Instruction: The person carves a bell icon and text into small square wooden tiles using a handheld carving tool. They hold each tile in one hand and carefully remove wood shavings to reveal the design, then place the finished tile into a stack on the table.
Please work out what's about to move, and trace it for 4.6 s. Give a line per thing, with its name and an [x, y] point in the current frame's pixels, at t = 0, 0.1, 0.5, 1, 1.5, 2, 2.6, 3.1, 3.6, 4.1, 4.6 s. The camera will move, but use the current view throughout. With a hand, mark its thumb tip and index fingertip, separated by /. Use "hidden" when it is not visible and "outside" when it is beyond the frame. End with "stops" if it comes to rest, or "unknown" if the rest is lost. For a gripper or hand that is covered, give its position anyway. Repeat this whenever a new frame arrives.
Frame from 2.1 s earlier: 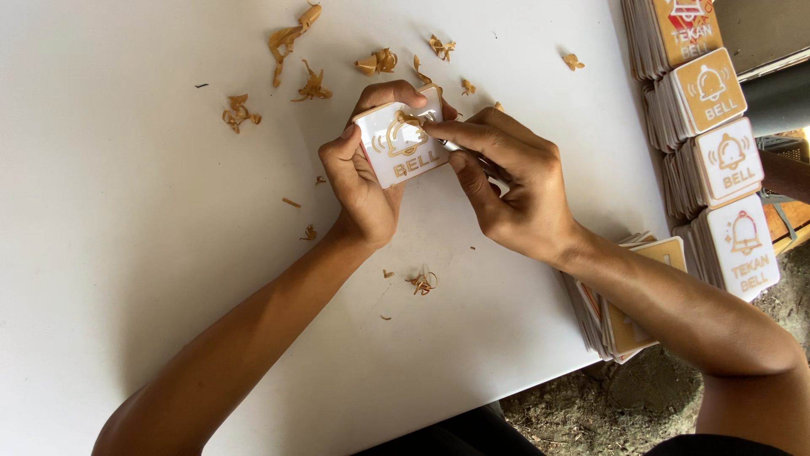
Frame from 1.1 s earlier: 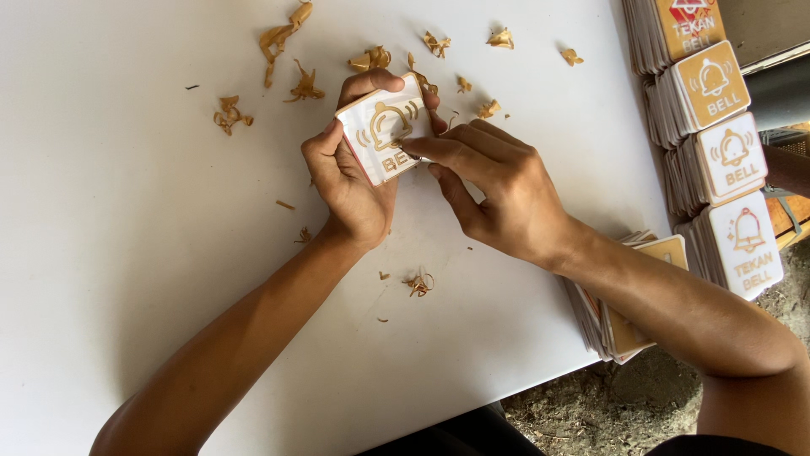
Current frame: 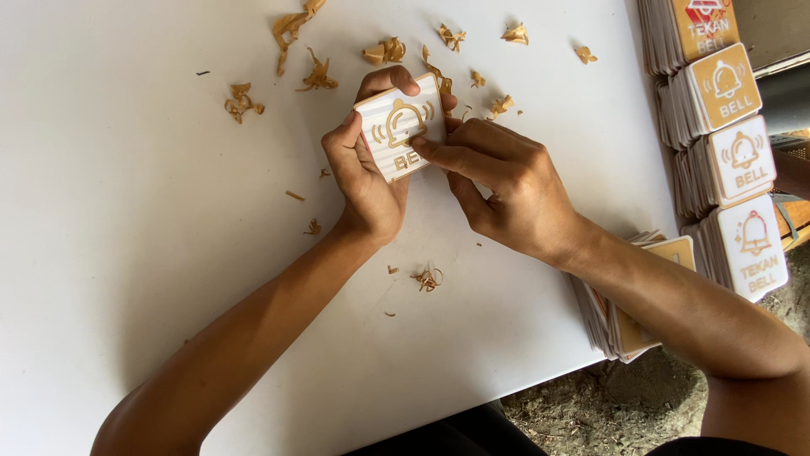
silver craft knife: [453, 167] [456, 165] [466, 154] [479, 141] [499, 151] [494, 170] [515, 171] [599, 181] [601, 38] outside outside
white BELL tile with gold bell: [401, 128] [402, 128] [409, 124] [412, 118] [448, 138] [412, 261] hidden outside outside outside hidden
left hand: [359, 117]/[412, 97] [362, 114]/[412, 94] [364, 113]/[415, 93] [362, 112]/[414, 87] [395, 119]/[436, 94] [413, 156]/[431, 94] [375, 123]/[434, 55] [516, 243]/[527, 157] [488, 269]/[496, 238] [437, 312]/[437, 279] [457, 366]/[467, 352]
right hand: [449, 160]/[422, 149] [450, 158]/[419, 141] [462, 158]/[416, 143] [454, 153]/[446, 113] [486, 149]/[503, 171] [489, 178]/[494, 168] [449, 223]/[509, 191] [520, 239]/[571, 147] [724, 179]/[785, 158] [738, 141]/outside outside

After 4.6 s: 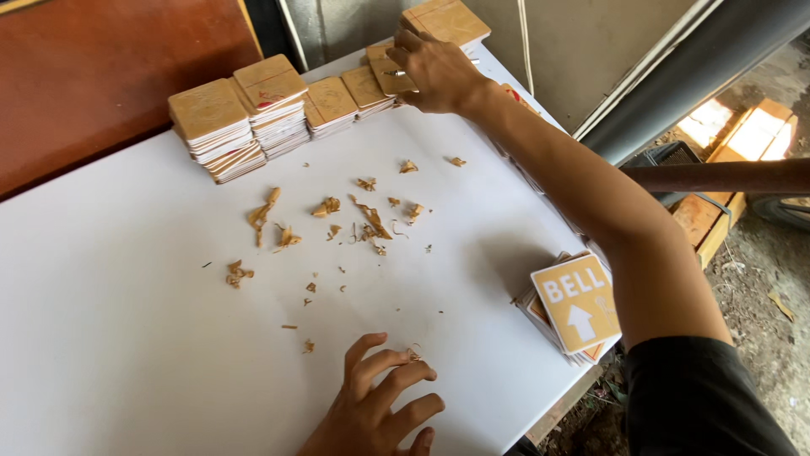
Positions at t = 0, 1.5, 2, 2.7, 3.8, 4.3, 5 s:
silver craft knife: [402, 72] [371, 109] [399, 108] [454, 104] [483, 330] [462, 231] [414, 92]
plain brown engraved tile: [392, 75] [321, 104] stops
brown tile with white bell on red patch: hidden [394, 73] [388, 68] [390, 71] [371, 312] [97, 349] [11, 352]
brown tile with pink corner patch: hidden hidden hidden hidden [396, 103] [396, 103] [389, 69]
left hand: [425, 418]/[429, 405] [367, 351]/[364, 329] [367, 345]/[364, 327] [364, 349]/[360, 329] [430, 317]/[412, 277] [113, 350]/[91, 292] [88, 333]/outside
right hand: [400, 99]/[391, 56] [331, 111]/[339, 111] [386, 111]/[374, 55] [403, 102]/[395, 93] [417, 349]/[429, 359] [438, 205]/[436, 203] [400, 108]/[389, 76]

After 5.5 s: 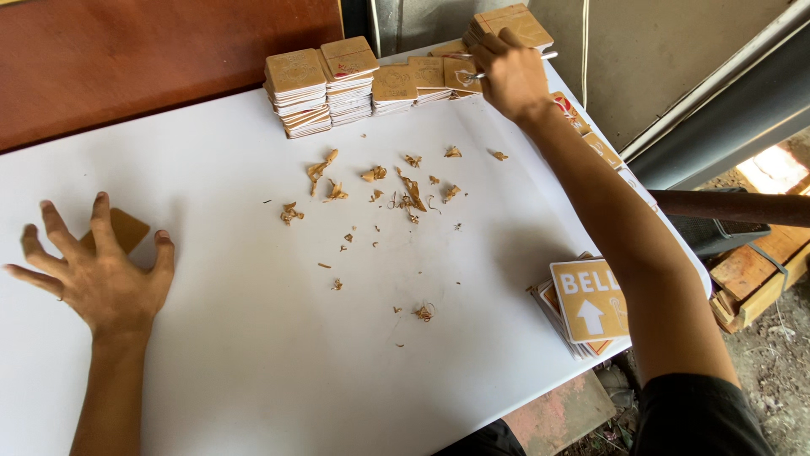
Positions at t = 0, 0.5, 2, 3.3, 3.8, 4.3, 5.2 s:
silver craft knife: [509, 68] [519, 74] [387, 153] [504, 151] [519, 125] [459, 86] [433, 69]
brown tile with white bell on red patch: [115, 234] [117, 234] hidden hidden [90, 149] [121, 166] [118, 168]
brown tile with pink corner patch: hidden hidden [288, 224] [131, 164] [89, 156] hidden hidden
brown tile with white bell outline: [462, 73] [462, 73] [462, 73] [462, 73] [462, 73] [450, 75] [429, 78]
left hand: [156, 235]/[102, 198] [132, 240]/[106, 215] [288, 225]/[259, 175] [126, 143]/[111, 149] [76, 164]/[87, 145] [116, 195]/[110, 168] [115, 198]/[96, 175]
right hand: [480, 59]/[474, 56] [487, 67]/[480, 61] [339, 273]/[242, 188] [476, 162]/[466, 105] [487, 131]/[482, 85] [468, 104]/[445, 57] [438, 103]/[410, 60]

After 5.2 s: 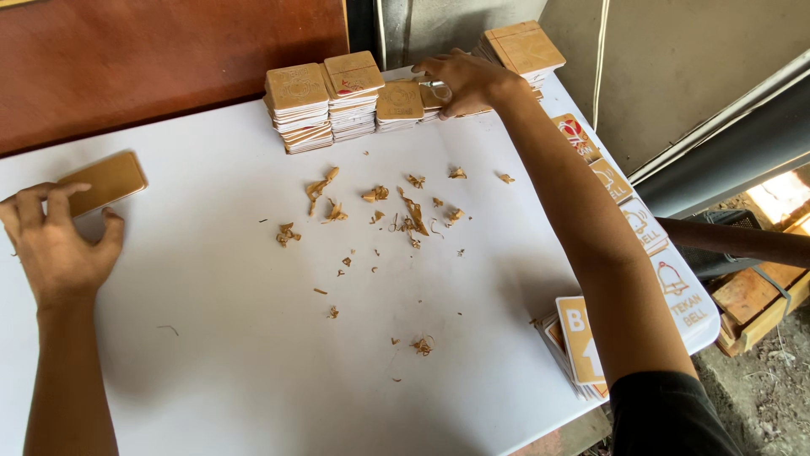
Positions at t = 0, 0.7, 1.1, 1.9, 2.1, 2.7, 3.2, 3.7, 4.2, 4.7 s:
silver craft knife: [438, 85] [460, 75] [477, 118] [446, 177] [443, 181] [532, 144] [540, 148] [511, 150] [494, 111] [541, 120]
brown tile with white bell outline: [434, 94] [455, 79] [420, 185] [348, 185] [340, 194] [58, 192] [78, 191] [92, 188] [57, 208] [57, 208]
brown tile with stripe and red mark: hidden hidden hidden [479, 97] [479, 97] [479, 97] [479, 97] [479, 97] [471, 93] [457, 124]
left hand: [103, 209]/[83, 186] [99, 209]/[70, 183] [322, 237]/[312, 184] [318, 187]/[309, 157] [306, 192]/[307, 160] [32, 188]/[27, 183] [114, 195]/[104, 185] [120, 200]/[115, 165] [116, 216]/[112, 179] [192, 228]/[195, 191]
right hand: [442, 120]/[415, 74] [457, 123]/[444, 59] [410, 213]/[403, 157] [385, 184]/[408, 180] [386, 188]/[400, 182] [498, 153]/[494, 143] [505, 152]/[503, 153] [483, 156]/[483, 157] [481, 117]/[465, 85] [505, 117]/[506, 111]

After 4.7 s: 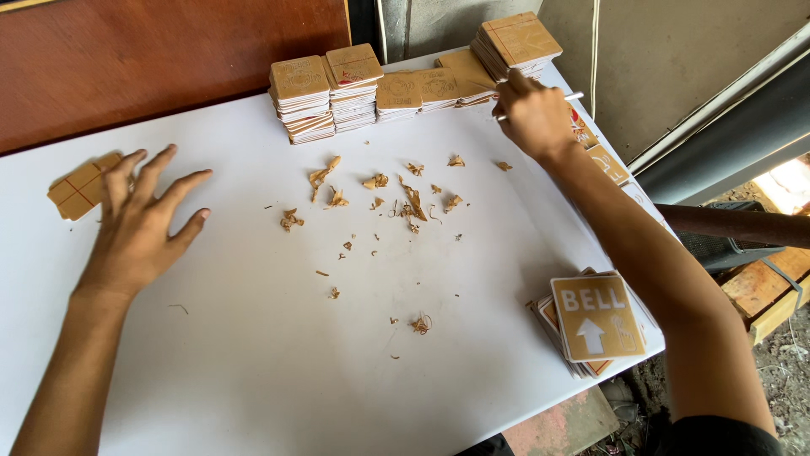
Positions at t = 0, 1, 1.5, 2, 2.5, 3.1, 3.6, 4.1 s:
silver craft knife: [538, 108] [496, 208] [499, 253] [500, 267] [489, 234] [471, 266] [549, 213] [555, 174]
brown tile with stripe and red mark: [455, 109] [384, 233] [393, 276] [392, 289] [375, 267] [348, 283] [157, 211] [83, 159]
left hand: [203, 212]/[205, 177] [395, 245]/[381, 207] [407, 285]/[397, 240] [411, 296]/[398, 243] [381, 282]/[403, 254] [336, 239]/[337, 243] [145, 218]/[159, 212] [83, 165]/[86, 162]
right hand: [502, 106]/[503, 100] [437, 220]/[428, 166] [418, 239]/[425, 234] [414, 252]/[424, 233] [424, 228]/[404, 200] [416, 267]/[394, 254] [499, 190]/[493, 189] [520, 157]/[512, 157]

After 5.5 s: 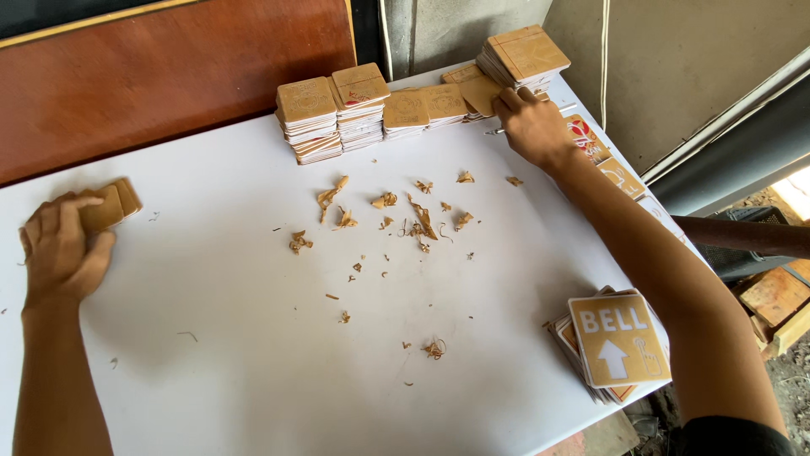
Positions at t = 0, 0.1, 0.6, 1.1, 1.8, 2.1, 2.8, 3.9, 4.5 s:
silver craft knife: [526, 120] [529, 121] [522, 127] [527, 149] [457, 216] [440, 222] [448, 215] hidden hidden
brown tile with stripe and red mark: [99, 210] [101, 207] [92, 210] [70, 231] [2, 299] [2, 299] [2, 299] hidden hidden
brown TEKAN BELL tile with red circle: hidden hidden hidden [495, 113] [396, 257] [383, 235] [401, 239] [409, 259] [399, 259]
left hand: [106, 239]/[97, 203] [137, 212]/[92, 190] [114, 218]/[98, 195] [8, 265]/[14, 248] [401, 256]/[406, 192] [363, 219]/[384, 183] [388, 240]/[385, 220] [369, 247]/[404, 218] [355, 243]/[391, 211]
right hand: [508, 113]/[497, 101] [511, 114]/[500, 102] [523, 120]/[513, 118] [527, 138]/[510, 131] [411, 224]/[386, 207] [438, 239]/[422, 217] [426, 232]/[413, 206] [424, 250]/[408, 246] [428, 254]/[415, 248]

